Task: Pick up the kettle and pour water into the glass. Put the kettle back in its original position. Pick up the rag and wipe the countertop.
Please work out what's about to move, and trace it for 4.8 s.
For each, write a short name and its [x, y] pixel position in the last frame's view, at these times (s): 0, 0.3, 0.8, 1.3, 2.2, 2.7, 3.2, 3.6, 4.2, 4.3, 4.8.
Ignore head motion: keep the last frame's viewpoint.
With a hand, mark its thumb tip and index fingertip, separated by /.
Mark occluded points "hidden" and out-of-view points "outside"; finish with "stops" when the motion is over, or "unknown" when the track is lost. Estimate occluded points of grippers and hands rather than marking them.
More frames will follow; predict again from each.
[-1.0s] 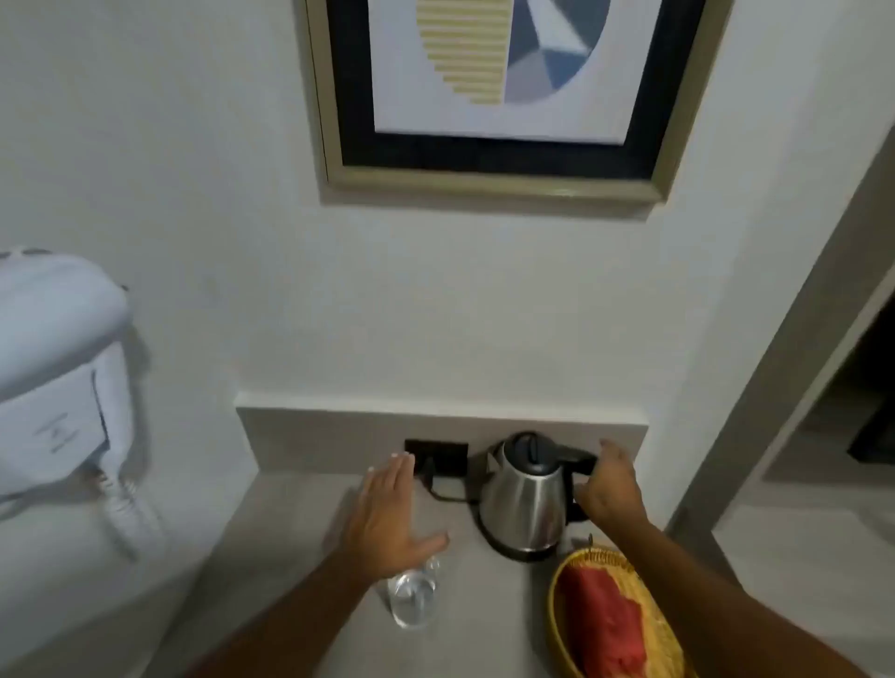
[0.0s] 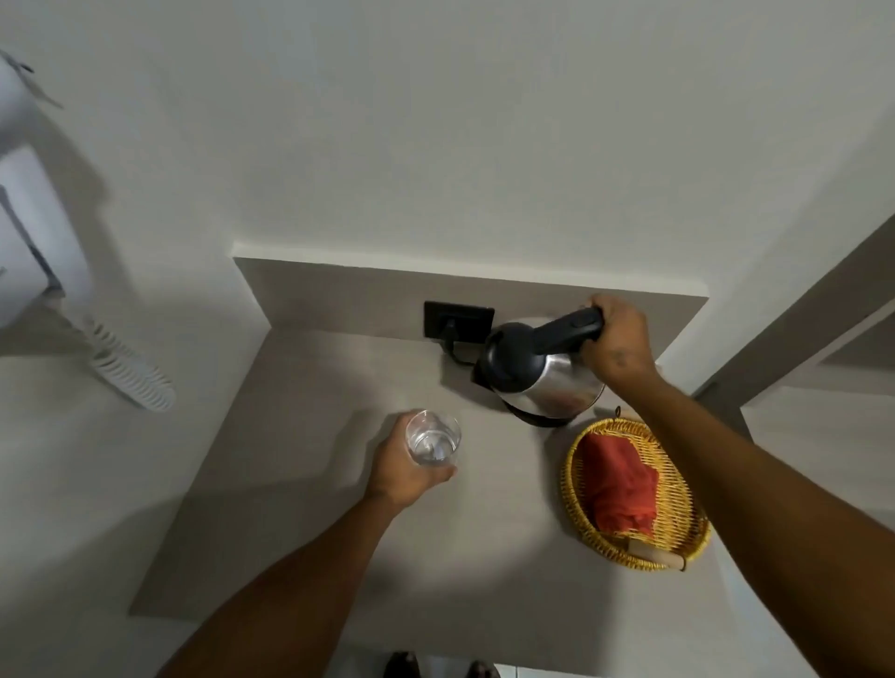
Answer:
steel electric kettle with black handle: [543, 369] [491, 387] [485, 360] [482, 355] [493, 374] [554, 363] stops
red rag: [617, 484] [617, 484] [617, 484] [617, 484] [617, 484] [617, 484] [617, 484] [614, 469] [604, 441] [561, 441] [509, 481]
left hand: [455, 477]/[428, 422] [451, 482]/[429, 430] [446, 489]/[429, 433] [449, 487]/[429, 431] [451, 486]/[432, 429] [448, 488]/[433, 437] [446, 489]/[430, 440] [451, 484]/[429, 426] [448, 483]/[412, 418] [450, 484]/[413, 417] [454, 474]/[438, 418]
right hand: [583, 345]/[578, 328] [504, 358]/[502, 346] [469, 342]/[463, 333] [463, 335]/[457, 324] [510, 338]/[509, 329] [623, 356]/[616, 339] [626, 365]/[635, 341] [577, 460]/[614, 446] [579, 451]/[608, 421] [535, 461]/[562, 420] [469, 497]/[480, 465]

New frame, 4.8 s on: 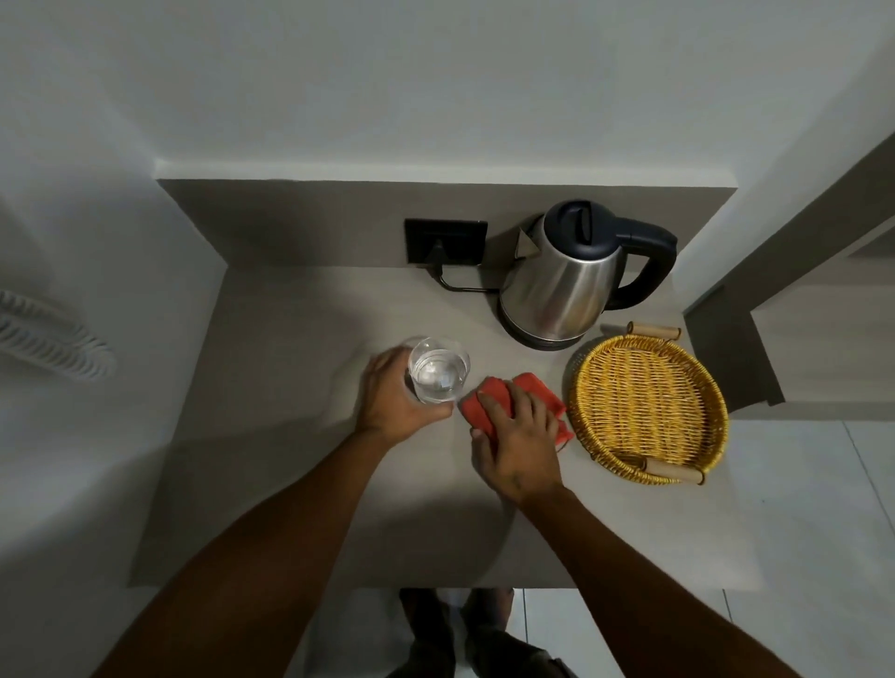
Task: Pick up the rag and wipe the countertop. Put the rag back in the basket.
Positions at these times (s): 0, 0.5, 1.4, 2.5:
clear drinking glass: [438, 372] [373, 313] [412, 366] [436, 382]
red rag: [515, 407] [458, 351] [508, 377] [618, 348]
left hand: [457, 407]/[433, 349] [402, 347]/[368, 300] [432, 402]/[404, 350] [450, 417]/[439, 367]
right hand: [475, 428]/[484, 394] [430, 370]/[434, 341] [475, 391]/[485, 362] [598, 355]/[627, 337]

